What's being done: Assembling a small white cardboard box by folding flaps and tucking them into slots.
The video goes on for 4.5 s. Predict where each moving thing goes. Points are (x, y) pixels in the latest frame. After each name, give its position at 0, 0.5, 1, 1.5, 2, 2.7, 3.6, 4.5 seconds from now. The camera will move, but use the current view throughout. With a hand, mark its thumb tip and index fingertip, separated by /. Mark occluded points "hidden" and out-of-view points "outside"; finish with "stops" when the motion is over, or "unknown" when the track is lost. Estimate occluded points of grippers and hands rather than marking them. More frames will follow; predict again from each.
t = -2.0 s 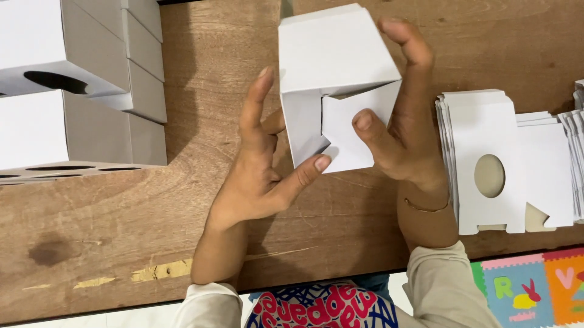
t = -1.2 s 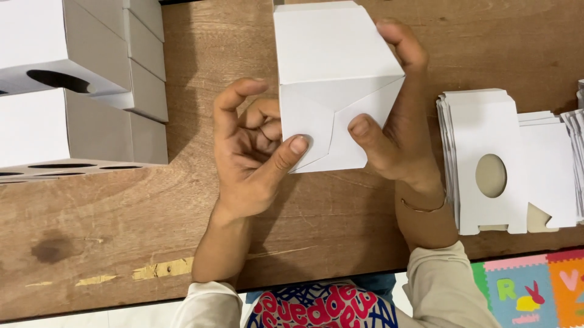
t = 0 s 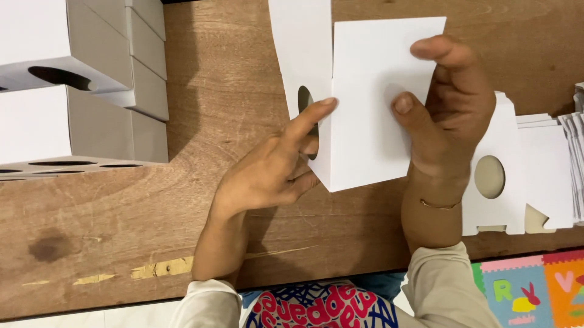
small white cardboard box: (358, 108) (307, 64) (304, 52) (320, 54) (340, 56) (331, 61) (335, 59) (323, 59)
left hand: (309, 171)/(325, 107) (280, 118)/(270, 67) (295, 125)/(236, 66) (302, 126)/(237, 60) (332, 118)/(307, 94) (303, 121)/(307, 121) (326, 126)/(314, 116) (310, 114)/(313, 121)
right hand: (399, 95)/(419, 53) (322, 131)/(327, 129) (310, 123)/(315, 96) (309, 120)/(320, 106) (322, 114)/(340, 111) (324, 120)/(334, 116) (342, 107)/(330, 123) (330, 120)/(329, 122)

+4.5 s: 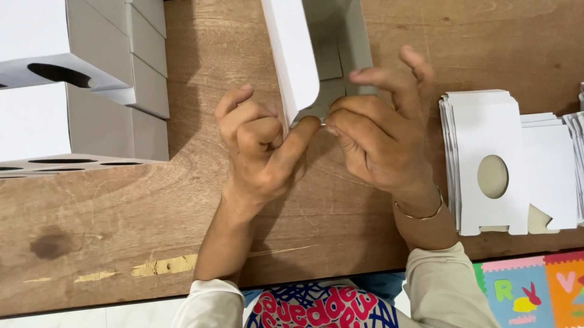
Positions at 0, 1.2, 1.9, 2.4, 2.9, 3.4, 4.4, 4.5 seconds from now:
small white cardboard box: (324, 59) (313, 50) (304, 54) (304, 60) (326, 56) (315, 53) (319, 62) (319, 60)
left hand: (311, 115)/(313, 122) (329, 93)/(328, 101) (318, 111)/(318, 117) (300, 110)/(309, 120) (291, 114)/(293, 113) (283, 108)/(283, 108) (297, 103)/(294, 106) (295, 106)/(290, 106)
right hand: (330, 121)/(329, 122) (341, 95)/(340, 104) (328, 114)/(330, 110) (338, 113)/(341, 108) (348, 104)/(349, 109) (354, 103)/(358, 110) (342, 103)/(344, 108) (341, 104)/(343, 113)

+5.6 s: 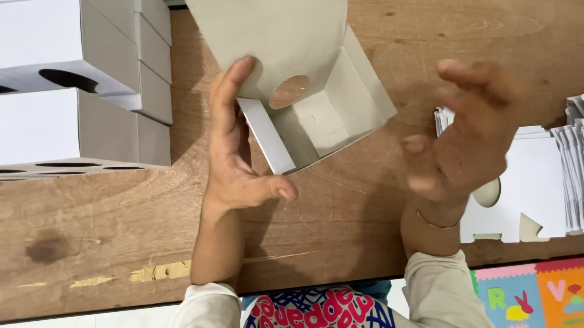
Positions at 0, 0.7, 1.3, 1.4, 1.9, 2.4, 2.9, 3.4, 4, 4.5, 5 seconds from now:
small white cardboard box: (315, 109) (319, 157) (330, 83) (326, 86) (309, 80) (298, 76) (296, 85) (294, 86) (305, 84) (303, 85) (310, 85)
left hand: (290, 194)/(243, 66) (279, 214)/(265, 83) (349, 167)/(323, 111) (341, 154)/(335, 120) (328, 129)/(311, 122) (303, 112)/(304, 131) (338, 133)/(320, 127) (323, 126)/(326, 129) (324, 124)/(325, 129) (320, 126)/(321, 128) (312, 127)/(316, 132)
right hand: (418, 131)/(439, 89) (384, 226)/(356, 128) (321, 161)/(378, 93) (316, 161)/(374, 96) (325, 132)/(350, 109) (336, 112)/(353, 113) (348, 125)/(345, 124) (365, 123)/(343, 127) (352, 117)/(352, 127) (348, 117)/(343, 123) (356, 122)/(359, 127)

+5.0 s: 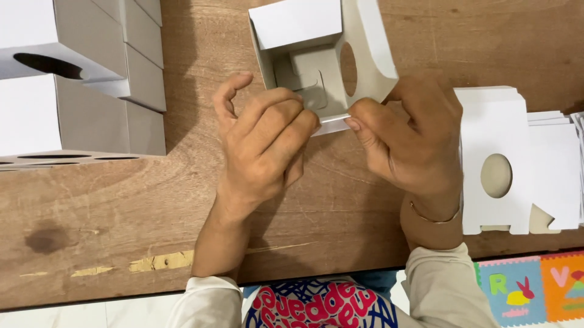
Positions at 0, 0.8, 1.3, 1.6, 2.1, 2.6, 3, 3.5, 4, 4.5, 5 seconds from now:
small white cardboard box: (306, 71) (324, 77) (332, 75) (323, 75) (339, 70) (323, 70) (313, 71) (327, 66) (342, 160) (331, 152) (335, 167)
left hand: (309, 118)/(313, 122) (296, 114)/(289, 107) (296, 116)/(291, 111) (300, 118)/(298, 115) (323, 129)/(322, 123) (298, 125)/(298, 127) (285, 124)/(283, 118) (318, 122)/(287, 90) (267, 106)/(202, 46) (284, 117)/(281, 103) (314, 170)/(302, 119)
right hand: (357, 111)/(360, 116) (365, 109)/(370, 108) (374, 110)/(378, 108) (377, 101)/(371, 109) (348, 111)/(337, 128) (372, 117)/(360, 122) (382, 108)/(369, 113) (373, 101)/(372, 97) (385, 125)/(376, 116) (381, 115)/(438, 76) (377, 109)/(365, 120)

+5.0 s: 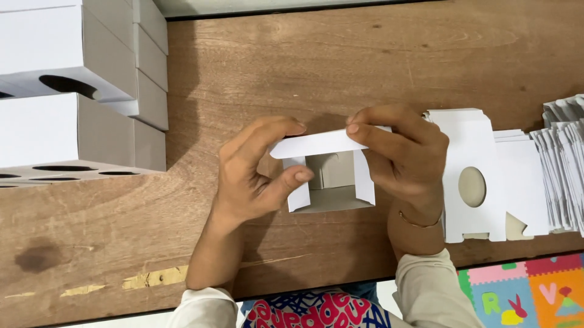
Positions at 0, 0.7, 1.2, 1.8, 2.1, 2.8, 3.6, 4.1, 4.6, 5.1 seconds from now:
small white cardboard box: (328, 171) (325, 164) (316, 159) (323, 159) (327, 178) (327, 177) (307, 152) (301, 153) (297, 158) (292, 162)
left hand: (311, 172)/(299, 129) (308, 147)/(302, 133) (302, 146)/(302, 144) (315, 153)/(317, 149) (305, 145)/(309, 146) (310, 146)/(312, 140) (294, 146)/(309, 136) (295, 130)/(305, 134) (298, 127)/(305, 132) (305, 130)/(311, 134)
right hand: (363, 122)/(353, 130) (349, 132)/(352, 138) (336, 131)/(338, 136) (339, 136)/(329, 148) (339, 128)/(338, 143) (338, 126)/(336, 143) (326, 133)/(330, 133) (322, 125)/(324, 131) (329, 125)/(329, 132) (326, 123)/(321, 132)

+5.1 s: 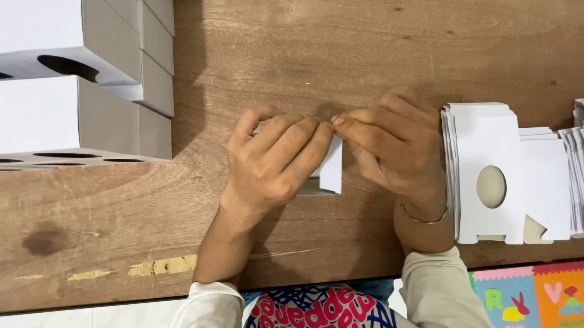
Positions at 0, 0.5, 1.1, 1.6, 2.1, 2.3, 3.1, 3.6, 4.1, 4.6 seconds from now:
small white cardboard box: (306, 159) (322, 147) (331, 139) (318, 119) (321, 101) (319, 97) (316, 96) stops
left hand: (321, 125)/(328, 129) (287, 109)/(284, 112) (284, 103)/(282, 105) (289, 95)/(292, 90) (290, 100)/(294, 89) (286, 107)/(294, 93) (284, 115)/(292, 97) (297, 106)/(294, 105) (289, 106)/(283, 109) (290, 111)/(283, 104)
right hand: (343, 118)/(337, 127) (373, 111)/(374, 120) (388, 101)/(383, 112) (363, 95)/(358, 96) (362, 96)/(356, 96) (351, 105)/(349, 102) (348, 107)/(343, 110) (347, 107)/(343, 113) (349, 107)/(344, 116) (349, 106)/(347, 120)

